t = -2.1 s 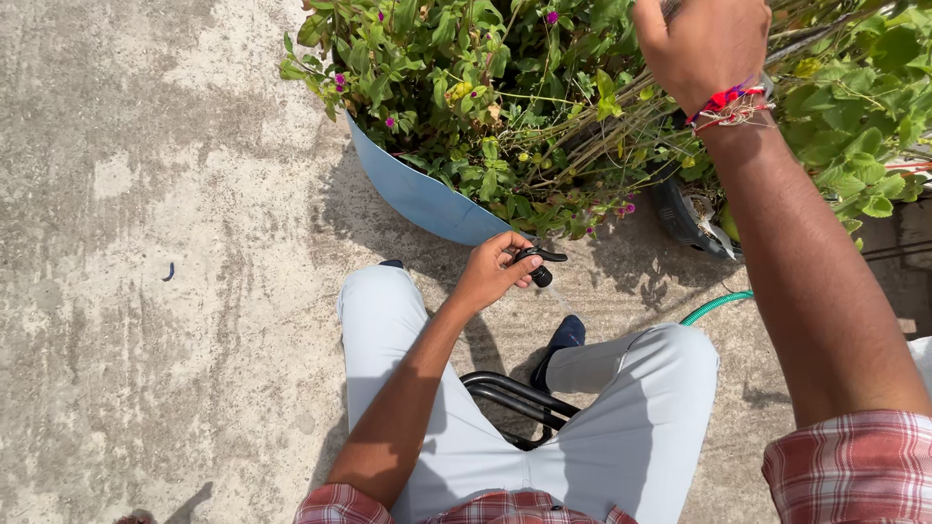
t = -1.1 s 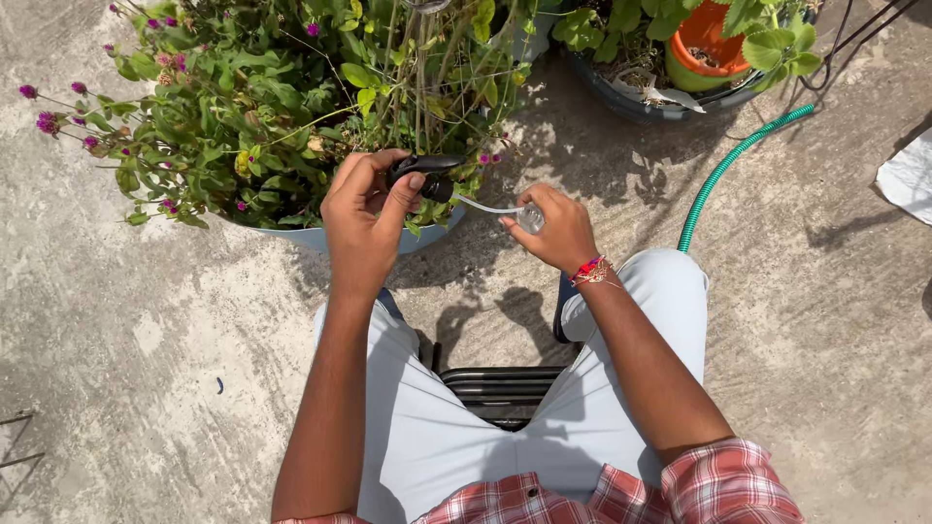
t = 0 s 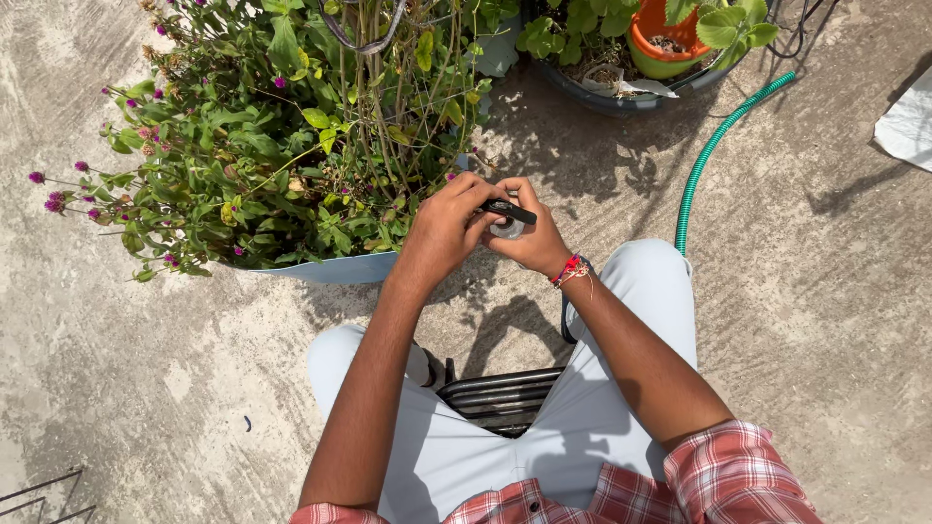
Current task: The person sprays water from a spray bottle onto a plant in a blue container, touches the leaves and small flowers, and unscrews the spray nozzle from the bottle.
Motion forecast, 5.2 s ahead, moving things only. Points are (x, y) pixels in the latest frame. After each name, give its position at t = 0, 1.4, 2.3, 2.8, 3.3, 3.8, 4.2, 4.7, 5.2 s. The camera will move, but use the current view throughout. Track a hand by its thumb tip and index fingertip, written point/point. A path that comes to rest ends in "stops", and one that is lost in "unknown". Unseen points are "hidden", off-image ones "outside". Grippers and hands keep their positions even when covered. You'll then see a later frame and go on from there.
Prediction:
black trigger spray nozzle: (505, 211) (480, 256) (488, 233) (483, 230) (476, 221) (482, 220) (480, 224) (473, 237) (475, 204)
small clear plastic bottle: (507, 229) (496, 241) (501, 240) (501, 235) (501, 237) (499, 239) (503, 238) (494, 261) (506, 222)
left hand: (497, 221)/(501, 196) (460, 255)/(490, 249) (493, 247)/(508, 205) (507, 239)/(479, 194) (493, 236)/(473, 189) (481, 239)/(474, 205) (485, 237)/(463, 213) (476, 243)/(473, 203) (479, 229)/(477, 171)
right hand: (483, 239)/(498, 191) (476, 254)/(481, 191) (479, 248)/(489, 182) (474, 247)/(488, 181) (481, 236)/(488, 181) (474, 237)/(501, 168) (481, 229)/(505, 168) (467, 246)/(485, 163) (474, 218)/(501, 143)

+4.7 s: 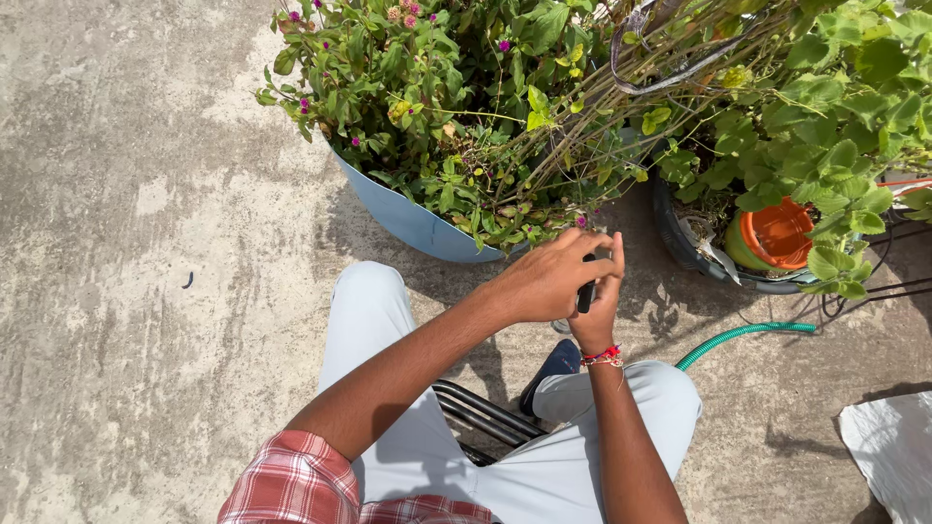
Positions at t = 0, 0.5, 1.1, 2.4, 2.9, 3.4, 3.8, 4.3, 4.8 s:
black trigger spray nozzle: (587, 284) (609, 260) (606, 277) (600, 269) (619, 272) (601, 266) (603, 282) (602, 291) (598, 288)
small clear plastic bottle: (568, 313) (597, 290) (588, 287) (590, 288) (602, 288) (585, 295) (567, 321) (581, 345) (571, 345)
left hand: (583, 290)/(611, 259) (599, 282)/(630, 238) (590, 270)/(613, 257) (592, 277)/(617, 251) (594, 273)/(615, 251) (599, 282)/(624, 255) (601, 287)/(630, 277) (597, 284)/(607, 273) (599, 276)/(610, 263)
right hand: (555, 286)/(619, 235) (574, 269)/(639, 230) (566, 274)/(633, 228) (566, 281)/(625, 231) (582, 269)/(641, 238) (561, 285)/(610, 236) (552, 310)/(563, 275) (624, 338)/(568, 310) (602, 321)/(566, 296)

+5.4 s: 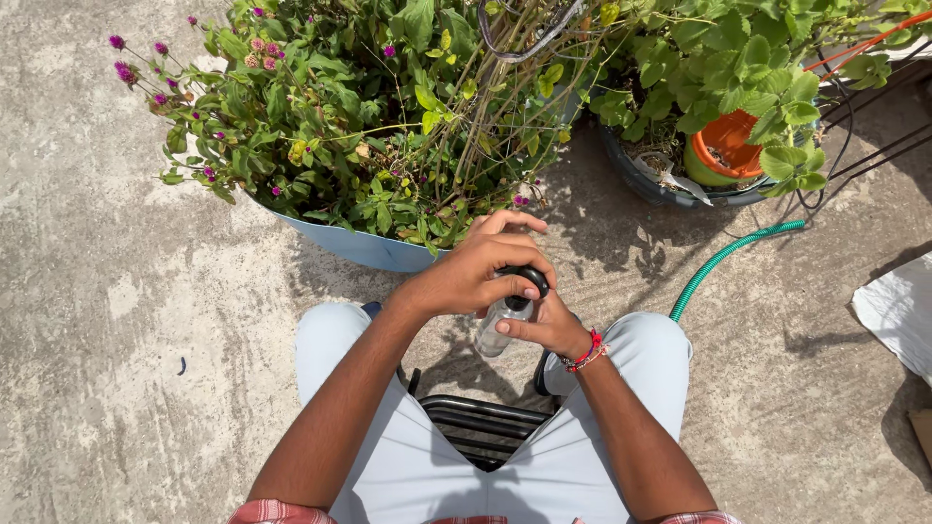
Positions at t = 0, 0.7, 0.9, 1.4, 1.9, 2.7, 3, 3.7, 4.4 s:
black trigger spray nozzle: (523, 284) (571, 198) (527, 160) (552, 171) (615, 163) (688, 154) (683, 155) (651, 166) (640, 150)
small clear plastic bottle: (501, 326) (539, 270) (519, 240) (530, 248) (578, 245) (629, 235) (630, 237) (611, 245) (599, 236)
left hand: (535, 294)/(548, 281) (467, 252)/(478, 254) (478, 262)/(483, 263) (425, 153)/(427, 130) (453, 120)/(447, 101) (443, 130)/(446, 112) (445, 140)/(427, 119) (459, 205)/(456, 192) (493, 175)/(483, 150)
right hand: (502, 326)/(494, 277) (540, 221)/(537, 186) (501, 192)/(500, 162) (520, 192)/(521, 169) (577, 180)/(578, 162) (651, 162)/(656, 151) (642, 173)/(651, 153) (615, 188)/(621, 158) (611, 170)/(610, 155)

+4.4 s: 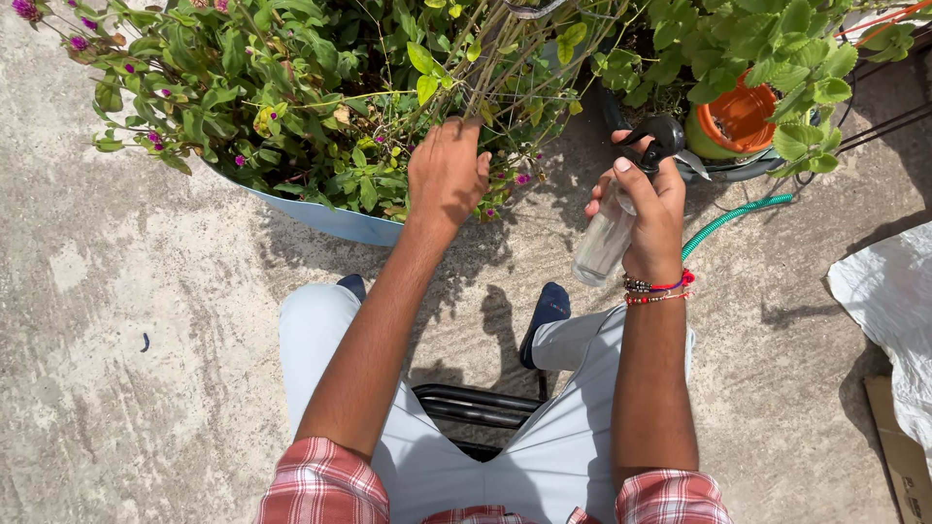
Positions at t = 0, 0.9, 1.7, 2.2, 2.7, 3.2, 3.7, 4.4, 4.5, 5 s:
black trigger spray nozzle: (658, 141) (566, 136) (581, 133) (581, 170) (550, 196) (539, 221) (567, 202) (555, 203) stops
small clear plastic bottle: (607, 236) (556, 224) (562, 221) (596, 253) (576, 262) (578, 264) (597, 258) (586, 259) stops
left hand: (483, 156)/(472, 126) (459, 63)/(449, 50) (475, 81)/(464, 60) (498, 216)/(498, 205) (443, 200)/(439, 190) (471, 209)/(466, 186) (515, 226)/(508, 187) (514, 216)/(515, 195) (512, 211)/(511, 193) (514, 217)/(512, 189)
right hand: (626, 163)/(623, 144) (540, 161)/(538, 140) (551, 146)/(554, 136) (563, 192)/(565, 188) (535, 226)/(531, 213) (529, 242)/(540, 238) (553, 224)/(558, 216) (544, 227)/(551, 223) (543, 229)/(551, 226) (536, 228)/(543, 225)

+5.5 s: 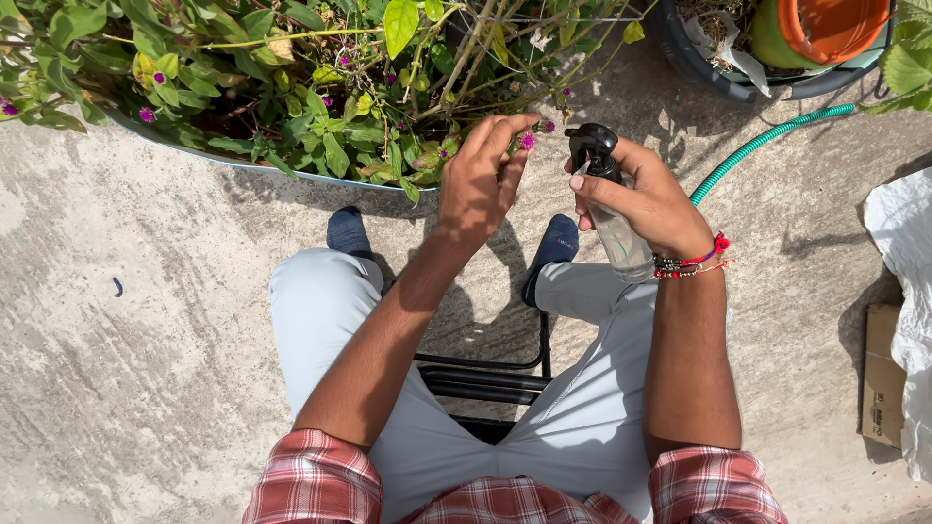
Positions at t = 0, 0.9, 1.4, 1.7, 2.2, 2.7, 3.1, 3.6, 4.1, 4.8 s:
black trigger spray nozzle: (594, 148) (587, 165) (630, 117) (644, 113) (595, 140) (511, 137) (418, 141) (365, 199) (400, 192) (418, 180)
small clear plastic bottle: (619, 233) (634, 240) (631, 211) (617, 199) (596, 216) (530, 225) (449, 243) (401, 264) (440, 266) (455, 250)
left hand: (526, 151)/(531, 117) (489, 131)/(481, 104) (509, 141)/(499, 102) (486, 148)/(483, 127) (466, 170)/(480, 139) (314, 155)/(307, 136) (351, 171)/(334, 144) (373, 162)/(354, 137) (382, 153)/(373, 133) (384, 158)/(378, 139)
right hand: (576, 180)/(573, 170) (574, 192)/(584, 190) (602, 152)/(599, 138) (603, 150)/(597, 118) (564, 166)/(566, 152) (482, 169)/(481, 144) (389, 178)/(401, 156) (345, 226)/(360, 185) (379, 219)/(398, 199) (395, 199)/(421, 178)

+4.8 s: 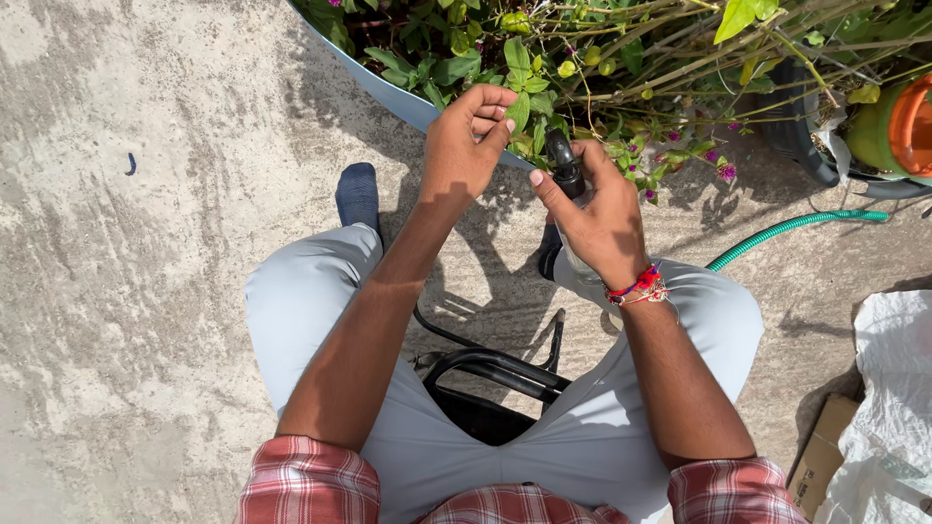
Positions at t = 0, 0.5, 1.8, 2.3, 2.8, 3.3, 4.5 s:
black trigger spray nozzle: (564, 162) (549, 170) (575, 161) (549, 146) (530, 143) (508, 137) (558, 169)
small clear plastic bottle: (577, 245) (564, 245) (589, 245) (546, 230) (540, 229) (521, 228) (572, 241)
left hand: (511, 122)/(512, 100) (512, 122)/(513, 99) (511, 140)/(491, 148) (455, 107)/(435, 123) (451, 113)/(448, 127) (454, 123)/(460, 128) (513, 121)/(499, 114)
right hand: (536, 173)/(562, 159) (522, 188)/(546, 174) (547, 176)/(564, 163) (512, 162)/(520, 153) (499, 163)/(509, 142) (482, 156)/(486, 150) (532, 181)/(558, 172)

